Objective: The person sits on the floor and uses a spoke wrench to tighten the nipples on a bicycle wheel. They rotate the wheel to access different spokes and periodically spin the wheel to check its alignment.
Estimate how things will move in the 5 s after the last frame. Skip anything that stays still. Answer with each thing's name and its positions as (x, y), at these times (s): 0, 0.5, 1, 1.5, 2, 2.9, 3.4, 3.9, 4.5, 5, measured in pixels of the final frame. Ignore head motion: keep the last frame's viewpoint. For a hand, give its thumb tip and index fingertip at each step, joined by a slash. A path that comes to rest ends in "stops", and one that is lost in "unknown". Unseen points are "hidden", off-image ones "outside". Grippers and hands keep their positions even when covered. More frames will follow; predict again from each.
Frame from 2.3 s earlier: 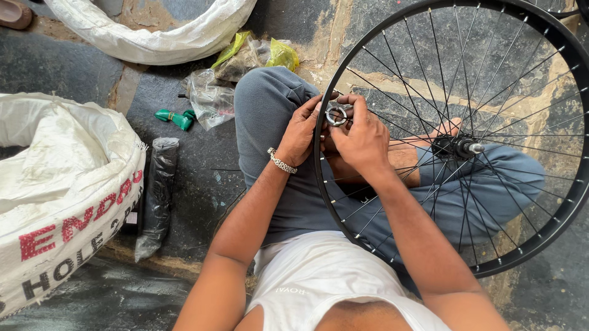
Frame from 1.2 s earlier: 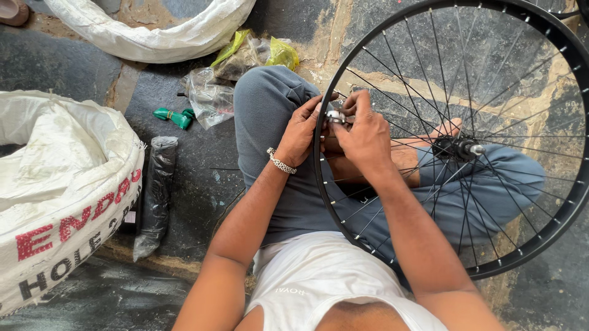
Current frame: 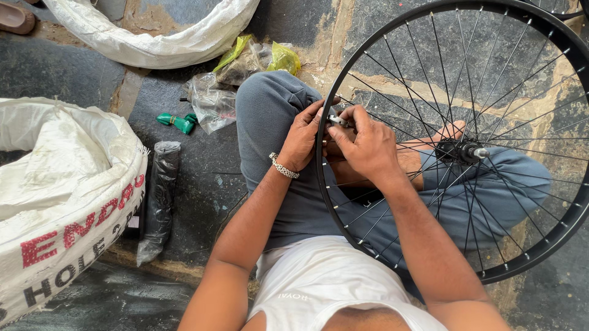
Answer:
round silver spoke wrench: (338, 120) (337, 120) (351, 113) (357, 126) (363, 117) (342, 106) (340, 107) (344, 110) (346, 111) (342, 108)
left hand: (324, 110)/(337, 100) (323, 109)/(335, 101) (323, 117)/(329, 98) (319, 136)/(327, 120) (326, 103)/(340, 91) (329, 100)/(340, 85) stops
right hand: (334, 129)/(346, 118) (330, 131)/(340, 125) (352, 122)/(358, 119) (358, 130)/(367, 127) (362, 123)/(372, 121) (345, 90)/(350, 101) (343, 94)/(347, 102) (348, 110)/(353, 102) (347, 112)/(355, 104) (350, 121)/(348, 112)

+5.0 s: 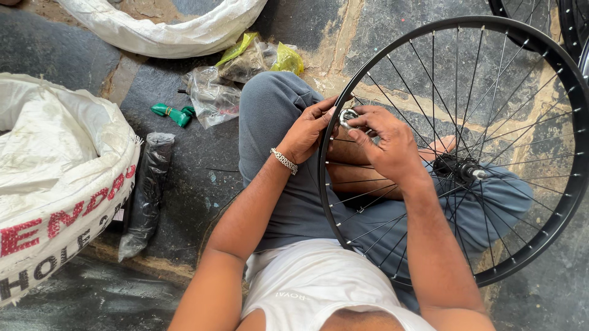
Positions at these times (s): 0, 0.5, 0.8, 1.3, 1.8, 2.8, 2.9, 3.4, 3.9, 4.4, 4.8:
round silver spoke wrench: (349, 118) (349, 120) (350, 119) (359, 120) (334, 138) stops
left hand: (335, 109)/(345, 96) (334, 109)/(344, 97) (334, 110)/(343, 97) (329, 119)/(336, 100) (326, 124)/(337, 120) (328, 123)/(339, 113) stops
right hand: (355, 131)/(354, 122) (347, 122)/(358, 116) (352, 129)/(359, 113) (359, 123)/(366, 117) (339, 138)/(342, 128) (341, 147)/(341, 135) (339, 148)/(341, 141) (340, 149)/(342, 121) (339, 147)/(345, 137) (340, 152)/(342, 124) (338, 145)/(344, 137)

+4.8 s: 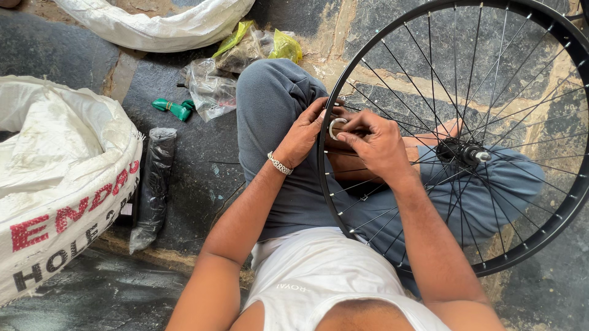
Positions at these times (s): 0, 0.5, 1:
right hand: (339, 135)/(345, 126) (346, 139)/(343, 110) (341, 142)/(345, 128)

